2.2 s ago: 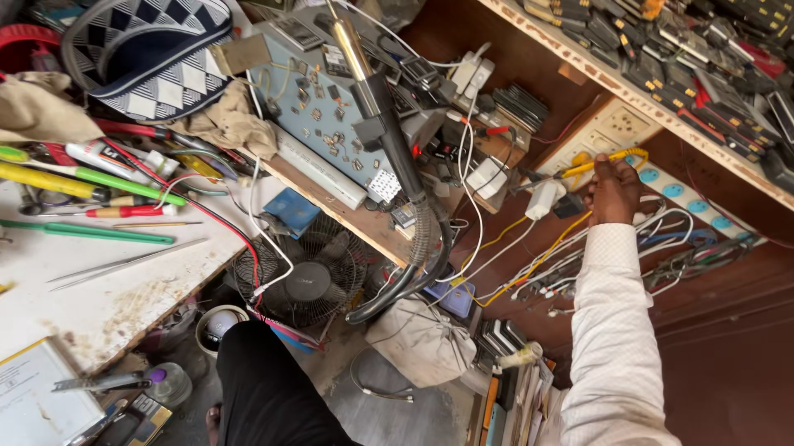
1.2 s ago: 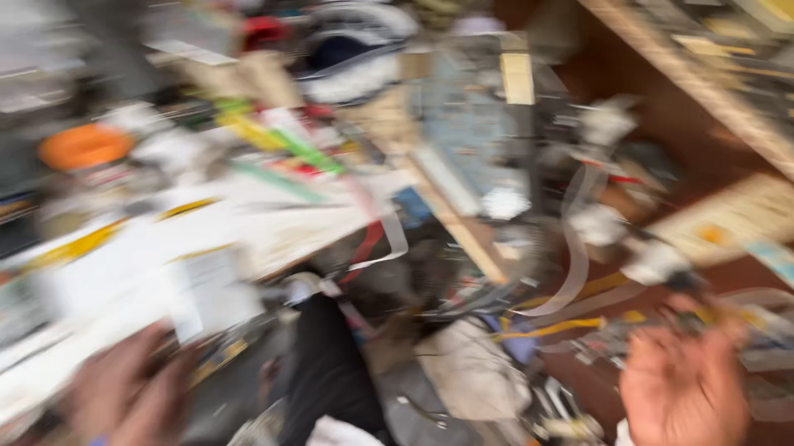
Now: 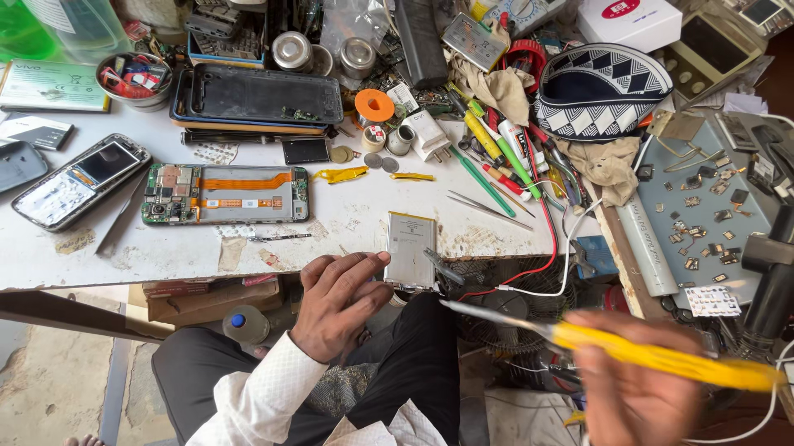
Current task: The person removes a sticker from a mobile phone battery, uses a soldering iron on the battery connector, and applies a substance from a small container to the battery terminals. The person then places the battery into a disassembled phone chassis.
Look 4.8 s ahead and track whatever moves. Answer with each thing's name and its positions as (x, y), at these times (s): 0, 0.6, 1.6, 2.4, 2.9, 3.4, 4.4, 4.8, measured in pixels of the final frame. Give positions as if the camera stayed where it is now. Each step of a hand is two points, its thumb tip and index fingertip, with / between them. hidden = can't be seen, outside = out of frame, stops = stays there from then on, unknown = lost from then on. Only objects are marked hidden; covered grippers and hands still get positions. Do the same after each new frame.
yellow soldering iron: (595, 342) (554, 301) (554, 307) (556, 311) (554, 313) (556, 311) (551, 309) (549, 311)
left hand: (379, 300)/(387, 289) (393, 287)/(389, 294) (393, 285)/(393, 294) (393, 283)/(389, 294) (391, 284)/(396, 296) (392, 285)/(398, 295) (395, 287)/(394, 289) (398, 289)/(397, 289)
right hand: (602, 347)/(635, 336) (535, 310)/(566, 284) (533, 317)/(561, 292) (534, 319)/(565, 295) (533, 320)/(561, 296) (536, 318)/(564, 294) (529, 316)/(558, 292) (528, 318)/(558, 294)

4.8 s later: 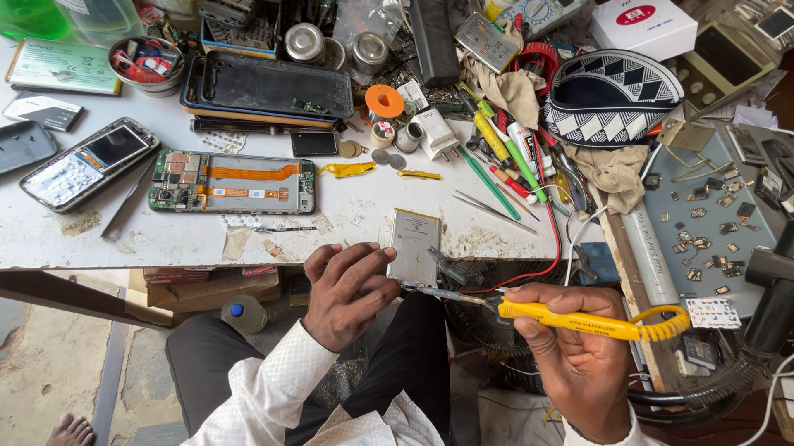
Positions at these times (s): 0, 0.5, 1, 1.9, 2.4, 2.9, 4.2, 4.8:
right hand: (527, 322)/(559, 300) (529, 323)/(561, 299) (529, 325)/(559, 300) (531, 331)/(560, 311) stops

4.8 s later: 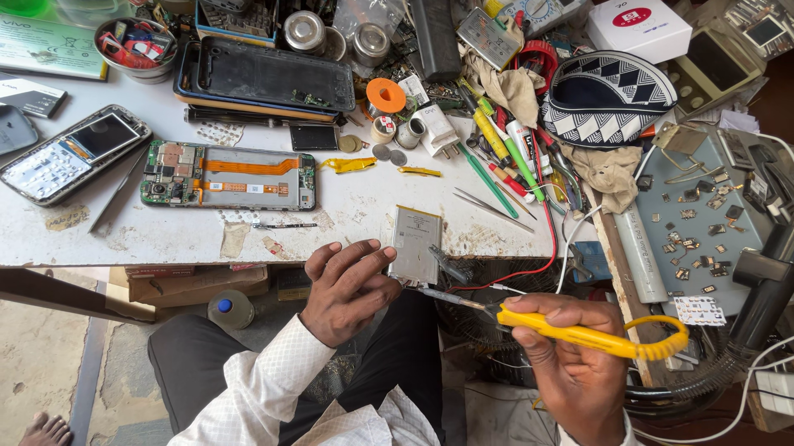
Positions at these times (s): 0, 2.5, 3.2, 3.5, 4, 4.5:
yellow soldering iron: (546, 326) outside hidden hidden hidden hidden
right hand: (527, 332)/(559, 313) outside unknown

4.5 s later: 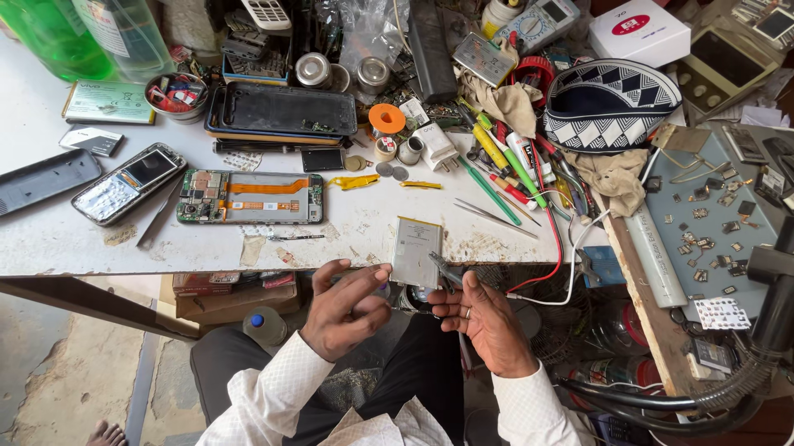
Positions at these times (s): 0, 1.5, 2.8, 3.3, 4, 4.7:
silver phone battery with yellow edge: (417, 251) (417, 252) (426, 260) (433, 272) (430, 245) (427, 240)
grey metal test-lead clip: (445, 270) (484, 267) stops
left hand: (383, 307)/(379, 316) (384, 300)/(384, 306) (389, 294)/(385, 300) (364, 280)/(382, 267) (360, 306)/(375, 289) (363, 314)/(379, 294)
right hand: (476, 277)/(445, 284) (452, 332)/(453, 325) (450, 268)/(442, 256) (448, 257)/(442, 248) (423, 222)/(415, 212) (414, 222)/(415, 214)

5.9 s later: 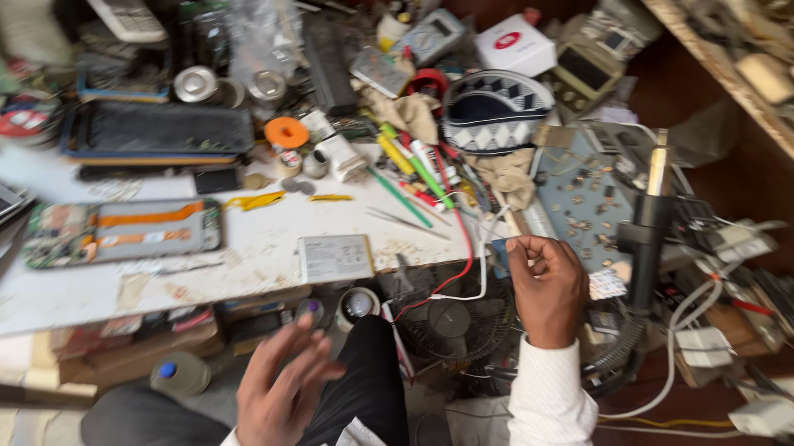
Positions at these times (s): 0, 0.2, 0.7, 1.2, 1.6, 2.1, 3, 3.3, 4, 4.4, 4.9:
silver phone battery with yellow edge: (336, 258) (336, 258) (336, 258) (336, 258) (336, 258) (344, 234) (190, 213) (195, 211) (201, 215) (197, 219) (173, 224)
left hand: (323, 365)/(321, 344) (292, 382)/(288, 367) (279, 368)/(281, 340) (251, 378)/(264, 364) (310, 396)/(293, 391) (260, 387)/(224, 380) (267, 377)/(255, 377) (268, 378)/(256, 379) (266, 378)/(256, 379) (265, 379)/(254, 379) (261, 380)/(248, 382)
right hand: (510, 248)/(517, 247) (513, 247)/(521, 251) (512, 247)/(518, 248) (525, 240)/(528, 224) (383, 280)/(379, 218) (364, 259)/(358, 195) (245, 241)/(238, 196) (251, 241)/(243, 199) (253, 244)/(235, 190) (248, 247)/(216, 169) (274, 103)/(256, 68)

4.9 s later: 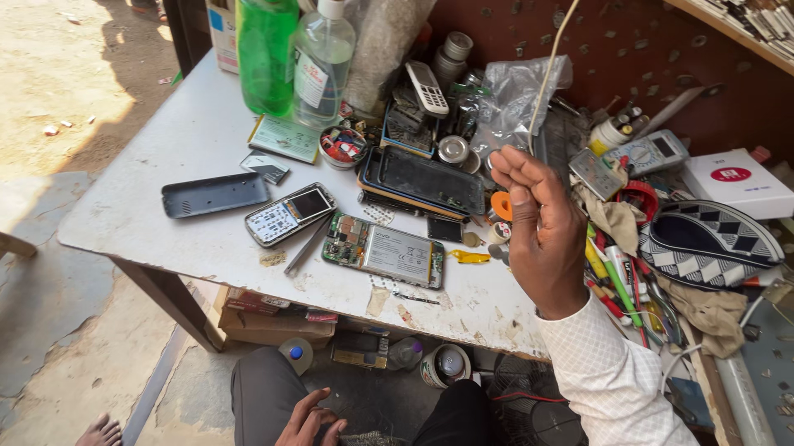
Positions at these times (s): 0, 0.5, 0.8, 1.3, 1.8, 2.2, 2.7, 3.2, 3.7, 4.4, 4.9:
left hand: (354, 405)/(343, 401) (351, 409)/(341, 407) (355, 384)/(335, 363) (319, 287)/(355, 209) (320, 279)/(364, 208) (321, 276)/(363, 206) (323, 277)/(366, 203) (324, 270)/(369, 203) (322, 270)/(365, 201) (325, 270)/(368, 202) (327, 271)/(371, 203)
right hand: (515, 185)/(509, 153) (440, 261)/(429, 218) (451, 256)/(442, 225) (459, 258)/(454, 234) (457, 256)/(450, 237) (457, 251)/(449, 236) (460, 248)/(451, 226) (457, 259)/(445, 238) (421, 253)/(416, 221) (377, 235)/(371, 223) (365, 235)/(367, 218)

